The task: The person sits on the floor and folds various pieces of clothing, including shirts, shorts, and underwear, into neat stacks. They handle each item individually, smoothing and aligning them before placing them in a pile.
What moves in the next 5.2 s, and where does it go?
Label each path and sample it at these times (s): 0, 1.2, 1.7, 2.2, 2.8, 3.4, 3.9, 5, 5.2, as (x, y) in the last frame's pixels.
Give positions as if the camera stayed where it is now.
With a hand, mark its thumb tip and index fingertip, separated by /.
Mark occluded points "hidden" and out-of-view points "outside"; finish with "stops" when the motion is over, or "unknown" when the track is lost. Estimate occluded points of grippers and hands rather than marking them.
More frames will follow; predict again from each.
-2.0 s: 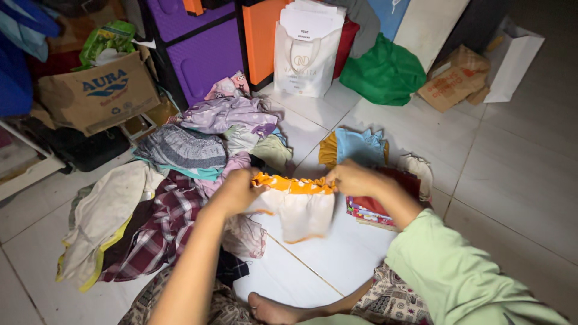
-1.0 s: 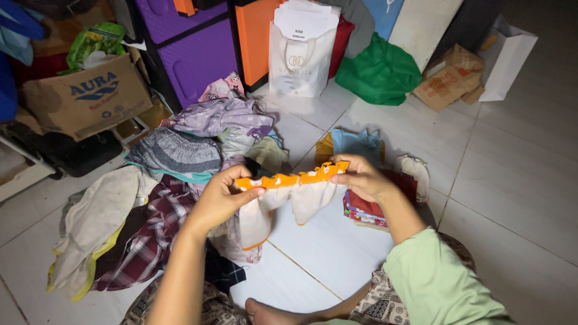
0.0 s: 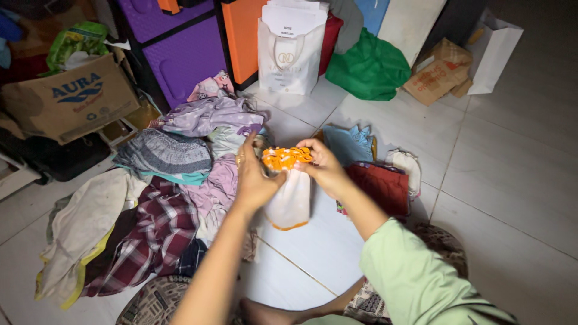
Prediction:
cream shorts with orange waistband: (289, 185) (289, 170) (292, 234) (292, 235) (288, 222) (288, 228) (339, 191) (367, 181) (365, 180)
left hand: (280, 170)/(260, 137) (270, 179)/(269, 169) (282, 268)/(285, 256) (277, 238)/(272, 230) (287, 243)/(282, 220) (270, 240)/(253, 220) (322, 197)/(321, 188) (351, 189)/(346, 186) (350, 190)/(345, 187)
right hand: (296, 165)/(297, 146) (309, 163)/(307, 154) (316, 252)/(312, 246) (308, 231)/(309, 228) (291, 250)/(289, 223) (301, 234)/(316, 218) (358, 203)/(355, 195) (357, 183)/(359, 166) (356, 182)/(359, 164)

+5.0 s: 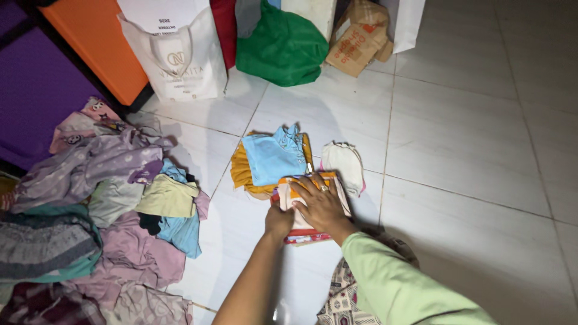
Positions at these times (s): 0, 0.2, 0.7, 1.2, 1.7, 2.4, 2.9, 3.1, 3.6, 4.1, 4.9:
cream shorts with orange waistband: (305, 200) (303, 200) (309, 199) (314, 195) (313, 192) (298, 140) stops
stack of folded red and patterned shorts: (307, 231) (307, 231) (307, 231) (311, 214) (309, 203) (295, 156) (297, 167) stops
stack of folded blue and mustard tops: (273, 160) (273, 160) (273, 160) (272, 155) (256, 155) (226, 160) stops
folded white and pink underwear: (343, 166) (343, 166) (343, 166) (343, 166) (343, 166) (343, 166) (353, 137) (355, 144) (343, 184) (347, 188) (347, 188)
left hand: (294, 207)/(288, 203) (292, 209)/(287, 204) (259, 218)/(264, 224) (277, 186)/(276, 154) (255, 176)/(267, 158) (237, 195)/(246, 163) (260, 197)/(250, 176) (268, 228)/(264, 203) (258, 245)/(253, 220) (187, 272)/(173, 252) (168, 263)/(148, 241)
right hand: (295, 205)/(293, 183) (293, 204)/(292, 181) (294, 241)/(288, 192) (305, 243)/(288, 199) (308, 232)/(286, 195) (292, 184)/(274, 143) (344, 159)/(343, 141) (340, 173)/(338, 156) (349, 211)/(336, 203) (207, 227)/(205, 217) (199, 223)/(194, 216)

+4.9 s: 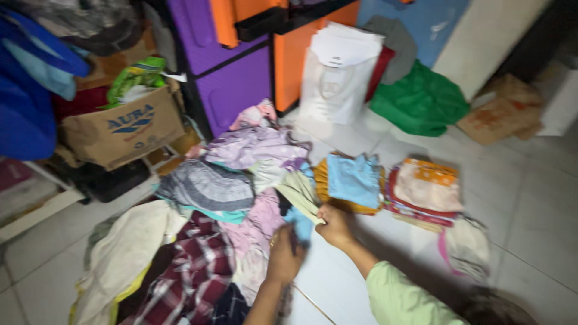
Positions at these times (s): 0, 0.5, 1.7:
small pale yellow garment: (302, 195) (385, 290) (380, 268)
left hand: (301, 246)/(291, 222) (385, 280)/(381, 259) (368, 246)/(369, 249)
right hand: (321, 224)/(320, 217) (390, 260)/(385, 252) (400, 242)/(392, 239)

